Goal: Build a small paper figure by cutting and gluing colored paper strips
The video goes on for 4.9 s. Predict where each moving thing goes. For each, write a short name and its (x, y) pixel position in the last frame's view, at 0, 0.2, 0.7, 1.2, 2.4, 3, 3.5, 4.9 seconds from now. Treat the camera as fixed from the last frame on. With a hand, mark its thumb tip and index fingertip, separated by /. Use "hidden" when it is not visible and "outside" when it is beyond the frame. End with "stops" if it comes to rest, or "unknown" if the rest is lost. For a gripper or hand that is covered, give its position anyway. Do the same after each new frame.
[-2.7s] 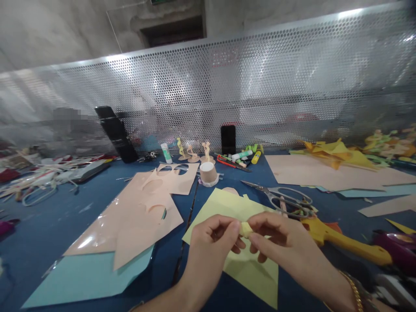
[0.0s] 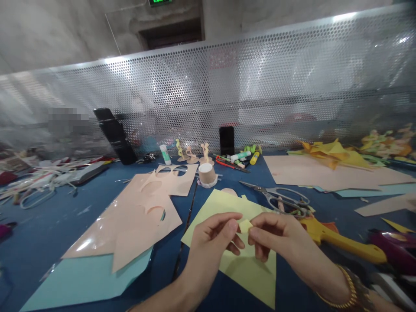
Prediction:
left hand: (238, 220)/(243, 218) (240, 221)/(245, 223) (243, 225)/(241, 218) (247, 233)/(240, 222) (242, 227)/(240, 221) (247, 234)/(244, 226) (246, 232)/(241, 221) (243, 220)/(249, 239)
right hand: (245, 229)/(249, 241) (246, 230)/(250, 245) (249, 224)/(242, 222) (250, 225)/(247, 223) (254, 226)/(249, 225) (253, 227)/(250, 232) (255, 228)/(252, 231) (252, 226)/(248, 227)

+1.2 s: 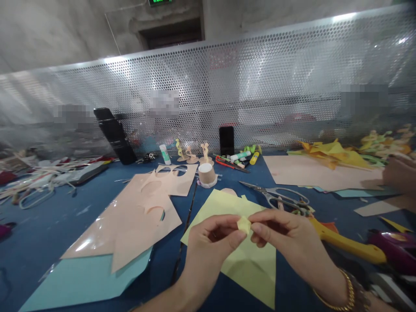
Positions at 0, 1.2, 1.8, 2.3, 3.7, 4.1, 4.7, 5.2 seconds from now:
left hand: (246, 233)/(239, 222) (241, 227)/(239, 221) (247, 235)/(244, 226) (246, 232)/(240, 221) (243, 220)/(248, 239) (239, 218)/(243, 237) (243, 225)/(243, 225) (251, 236)/(245, 222)
right hand: (250, 225)/(247, 224) (254, 226)/(249, 225) (253, 228)/(250, 232) (255, 229)/(251, 231) (252, 227)/(248, 228) (248, 227)/(246, 231) (248, 230)/(245, 236) (252, 230)/(249, 231)

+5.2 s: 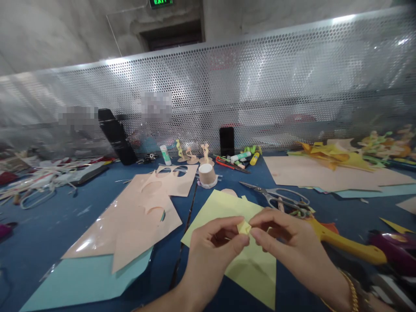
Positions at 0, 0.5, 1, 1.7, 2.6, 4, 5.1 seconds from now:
left hand: (251, 236)/(245, 222) (251, 239)/(245, 224) (251, 240)/(245, 224) (248, 239)/(244, 226) (250, 239)/(245, 223) (251, 238)/(247, 227) (254, 245)/(254, 226)
right hand: (252, 230)/(249, 231) (252, 231)/(249, 233) (252, 228)/(249, 234) (253, 232)/(251, 240) (252, 230)/(250, 234) (257, 223)/(255, 235) (255, 227)/(255, 236)

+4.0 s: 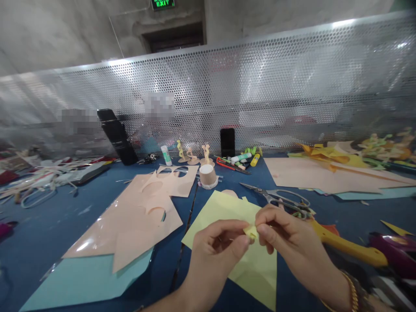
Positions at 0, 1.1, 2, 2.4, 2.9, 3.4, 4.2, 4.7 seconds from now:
left hand: (252, 238)/(248, 228) (255, 246)/(255, 226) (250, 237)/(245, 227) (254, 239)/(249, 231) (257, 247)/(249, 228) (252, 246)/(249, 235) (255, 245)/(254, 231) (256, 244)/(252, 233)
right hand: (258, 224)/(256, 235) (256, 227)/(256, 237) (255, 230)/(253, 232) (259, 233)/(257, 238) (256, 237)/(256, 242) (259, 234)/(256, 237) (259, 234)/(261, 243) (258, 237)/(261, 245)

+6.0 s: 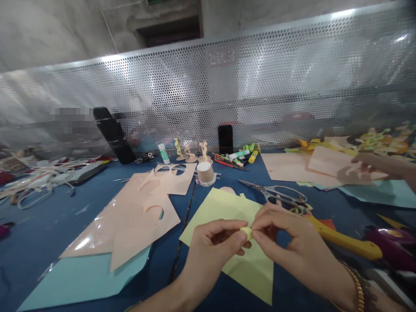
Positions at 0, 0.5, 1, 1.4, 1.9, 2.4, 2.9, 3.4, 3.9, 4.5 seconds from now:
left hand: (249, 232)/(247, 228) (244, 228)/(241, 224) (246, 230)/(243, 227) (246, 230)/(244, 225) (246, 228)/(246, 223) (246, 230)/(247, 225) (248, 234)/(247, 227) (242, 226)/(242, 216) (240, 236)/(242, 232) (238, 235)/(244, 240)
right hand: (255, 230)/(253, 240) (255, 230)/(252, 233) (259, 234)/(252, 236) (257, 235)/(252, 239) (256, 230)/(250, 233) (256, 231)/(250, 235) (257, 234)/(253, 238) (255, 228)/(251, 233) (260, 231)/(257, 237) (259, 229)/(252, 230)

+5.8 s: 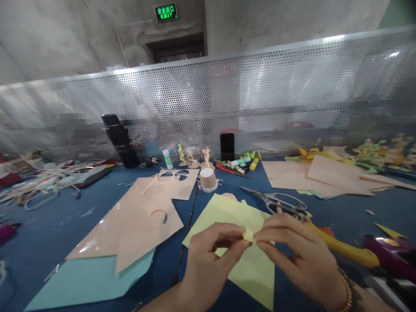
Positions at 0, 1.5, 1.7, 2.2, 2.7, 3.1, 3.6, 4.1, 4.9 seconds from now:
left hand: (246, 239)/(245, 234) (248, 240)/(245, 232) (250, 239)/(248, 233) (247, 232)/(244, 227) (243, 229)/(246, 224) (239, 233)/(242, 236) (239, 234)/(244, 235) (247, 237)/(246, 237) (245, 238)/(244, 233)
right hand: (261, 237)/(256, 240) (256, 233)/(253, 238) (256, 234)/(252, 236) (255, 230)/(251, 233) (258, 230)/(254, 235) (256, 236)/(251, 242) (257, 236)/(253, 241) (260, 237)/(255, 238) (262, 233)/(255, 235)

